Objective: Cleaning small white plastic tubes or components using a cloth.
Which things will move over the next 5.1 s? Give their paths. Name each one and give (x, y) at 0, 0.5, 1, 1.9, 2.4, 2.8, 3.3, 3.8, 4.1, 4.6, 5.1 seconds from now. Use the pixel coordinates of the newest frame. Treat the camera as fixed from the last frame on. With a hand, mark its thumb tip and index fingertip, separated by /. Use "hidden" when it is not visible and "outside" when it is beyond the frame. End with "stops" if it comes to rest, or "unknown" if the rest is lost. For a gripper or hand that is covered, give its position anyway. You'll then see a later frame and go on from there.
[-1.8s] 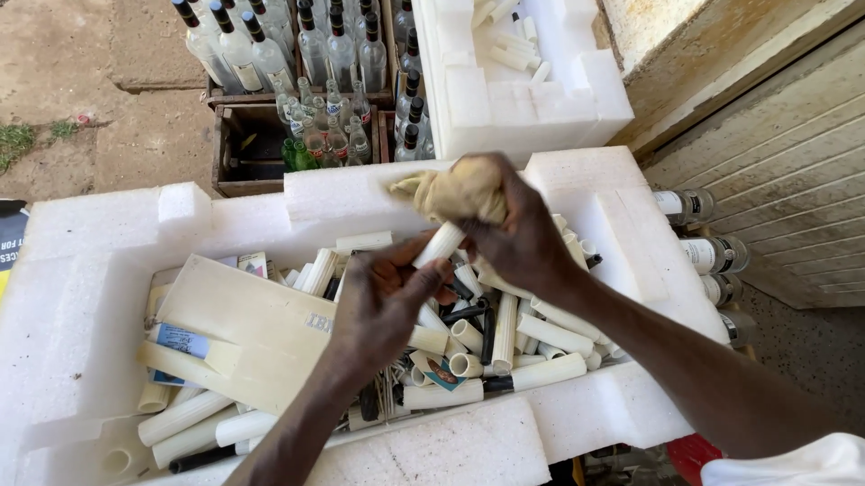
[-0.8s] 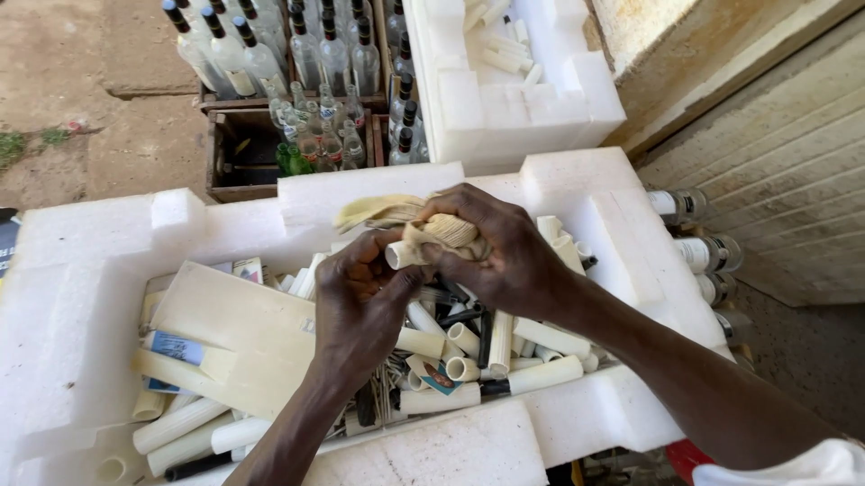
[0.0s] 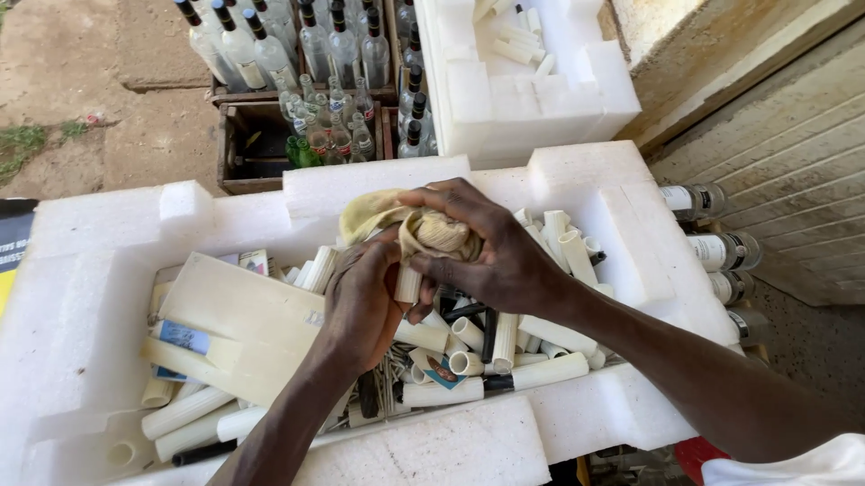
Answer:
beige cloth: (416, 225) (477, 181) (412, 243) (370, 213) (365, 219) (462, 188) (389, 209) (470, 197) (413, 366) (484, 215) (581, 39)
white ribbed plastic tube: (408, 281) (405, 259) (393, 267) (374, 280) (372, 283) (380, 261) (377, 274) (372, 259) (385, 257) hidden hidden
left hand: (402, 251)/(435, 229) (402, 248)/(431, 210) (383, 220)/(413, 199) (357, 231)/(373, 222) (335, 217)/(363, 215) (362, 213)/(404, 211) (373, 227)/(384, 234) (368, 204)/(389, 212) (368, 198)/(375, 215) (388, 213)/(381, 199) (455, 289)/(458, 258)
right hand: (410, 265)/(400, 201) (482, 155)/(467, 158) (398, 255)/(402, 180) (375, 297)/(363, 220) (385, 273)/(365, 237) (476, 161)/(452, 160) (393, 255)/(389, 226) (471, 152)/(476, 204) (375, 322)/(368, 329) (487, 145)/(478, 177) outside

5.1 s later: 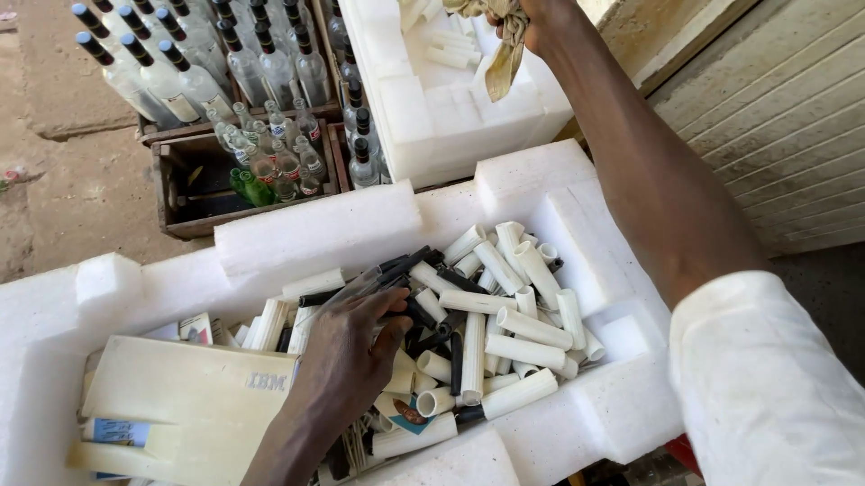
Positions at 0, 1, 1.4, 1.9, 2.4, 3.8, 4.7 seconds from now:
beige cloth: (503, 40) (578, 227) (571, 229) (432, 345) (450, 219) (421, 301) (416, 288)
white ribbed plastic tube: (464, 244) (464, 244) (442, 247) (376, 310) (362, 291) (375, 286) (400, 296)
left hand: (405, 320)/(406, 285) (400, 309)/(405, 277) (395, 306)/(399, 280) (410, 318)/(399, 269) (361, 286)/(367, 229) (414, 330)/(385, 232) (427, 332)/(384, 235)
right hand: outside (469, 242)/(479, 243) (457, 249)/(458, 241) (408, 306)/(372, 314) (468, 144)/(441, 158) (380, 270)/(372, 275) (373, 253)/(381, 288)

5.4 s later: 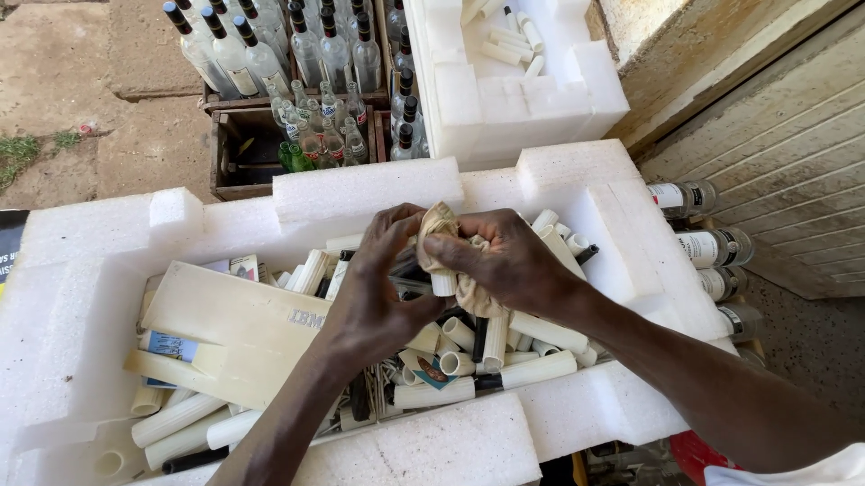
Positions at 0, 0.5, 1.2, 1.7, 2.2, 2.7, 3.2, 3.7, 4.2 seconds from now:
beige cloth: (457, 257) (457, 265) (450, 263) (474, 272) (457, 260) (472, 276) (477, 289) (465, 324) (492, 301)
left hand: (452, 299)/(439, 224) (469, 299)/(449, 210) (441, 302)/(447, 235) (471, 311)/(459, 222) (455, 310)/(447, 237) (471, 303)/(452, 219) (467, 293)/(442, 216) (434, 309)/(437, 244) (460, 302)/(445, 237)
right hand: (424, 237)/(435, 272) (440, 240)/(428, 263) (413, 256)/(432, 265) (440, 222)/(423, 261) (411, 240)/(430, 282) (430, 229)/(424, 270) (433, 227)/(424, 282) (423, 299)/(427, 306) (461, 264)/(464, 306)

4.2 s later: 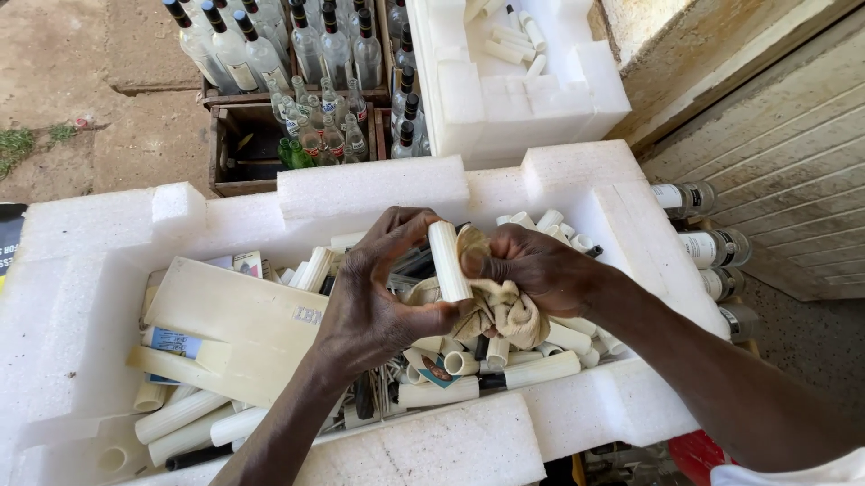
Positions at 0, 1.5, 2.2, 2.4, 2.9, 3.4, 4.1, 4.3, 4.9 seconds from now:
beige cloth: (497, 300) (469, 288) (467, 283) (484, 271) (488, 286) (471, 266) (469, 255) (491, 277) (491, 268)
white ribbed plastic tube: (449, 262) (425, 249) (431, 259) (445, 263) (458, 271) (450, 279) (461, 292) (461, 277) (457, 266)
left hand: (466, 301)/(451, 235) (459, 298)/(429, 217) (445, 300)/(434, 227) (458, 302)/(445, 221) (473, 315)/(467, 218) (452, 310)/(453, 228) (460, 321)/(456, 246) (481, 320)/(478, 229) (477, 311)/(467, 220)
right hand: (467, 263)/(469, 304) (440, 284)/(457, 301) (440, 263)/(497, 295) (460, 203)/(445, 258) (460, 223)/(434, 253) (440, 248)/(487, 293) (432, 264)/(433, 272) (462, 230)/(446, 269) (469, 228)/(443, 257)

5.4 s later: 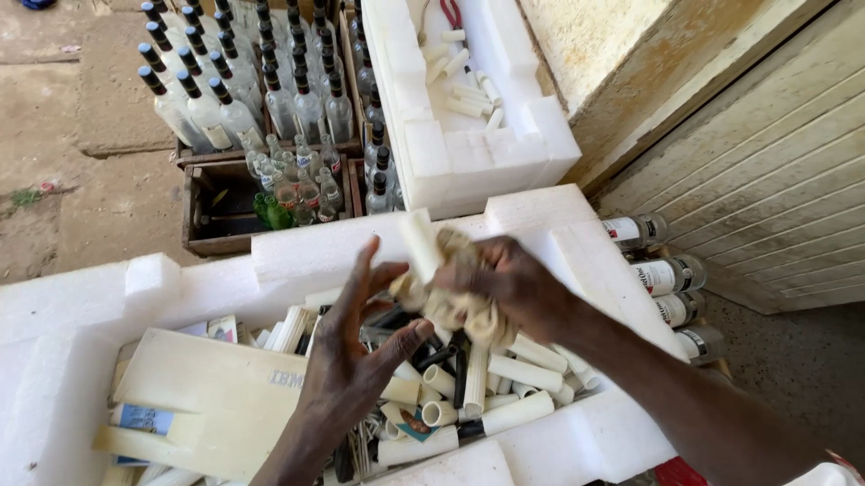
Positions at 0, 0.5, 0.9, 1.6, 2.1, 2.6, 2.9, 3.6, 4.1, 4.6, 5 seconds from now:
beige cloth: (462, 290) (515, 124) (557, 150) (496, 277) (380, 316) (400, 292) (357, 264) (337, 298) (362, 291) (321, 325) (322, 318)
white ribbed plastic tube: (496, 284) (496, 284) (496, 284) (448, 288) (372, 298) (345, 300) (352, 305) (344, 311) (339, 315) (367, 288) (372, 286)
left hand: (423, 323)/(371, 235) (425, 341)/(411, 293) (421, 345)/(413, 300) (377, 280)/(408, 266) (346, 264)/(403, 278) (297, 256)/(387, 260) (301, 264)/(387, 257) (302, 276)/(366, 272) (297, 268)/(385, 259) (307, 283)/(370, 277) (320, 276)/(364, 274)
right hand: (449, 282)/(434, 293) (498, 72)/(542, 85) (541, 100)/(548, 142) (451, 282)/(449, 228) (364, 332)/(360, 277) (385, 297)/(389, 218) (363, 309)/(354, 266) (344, 341)/(324, 321) (363, 331)/(351, 294) (324, 370)/(314, 357) (323, 363)/(314, 346)

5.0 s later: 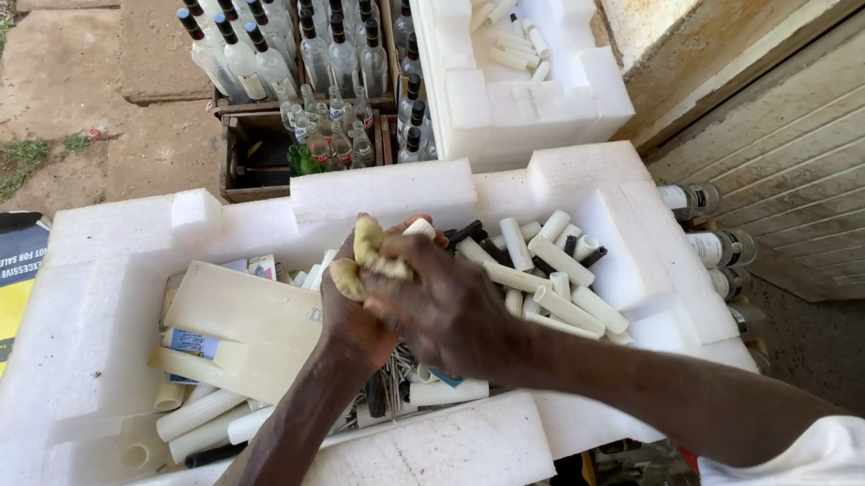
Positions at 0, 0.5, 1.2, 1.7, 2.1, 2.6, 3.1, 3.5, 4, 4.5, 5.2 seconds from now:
beige cloth: (368, 257) (399, 236) (364, 254) (369, 246) (413, 238) (363, 255) (347, 255) (349, 258) (398, 242) (463, 231) (484, 340)
white ribbed plastic tube: (415, 232) (378, 270) (420, 239) (402, 250) (387, 260) (412, 240) (406, 239) (409, 240) (376, 265) (388, 259) (404, 255)
left hand: (364, 218)/(406, 220) (350, 217)/(411, 217) (334, 223)/(398, 217) (337, 216)/(401, 205) (343, 218)/(404, 211) (339, 221)/(395, 218) (331, 221)/(384, 211) (340, 226)/(397, 213) (343, 215)/(395, 203) (329, 214)/(393, 206) (327, 209)/(394, 206)
right hand: (368, 300)/(359, 284) (399, 279)/(388, 248) (366, 302)/(360, 287) (375, 278)/(360, 262) (413, 265)/(395, 229) (360, 299)/(351, 274) (367, 294)/(348, 267) (368, 292)/(348, 261) (391, 260)/(376, 223) (478, 176)/(464, 150) (413, 268)/(401, 226)

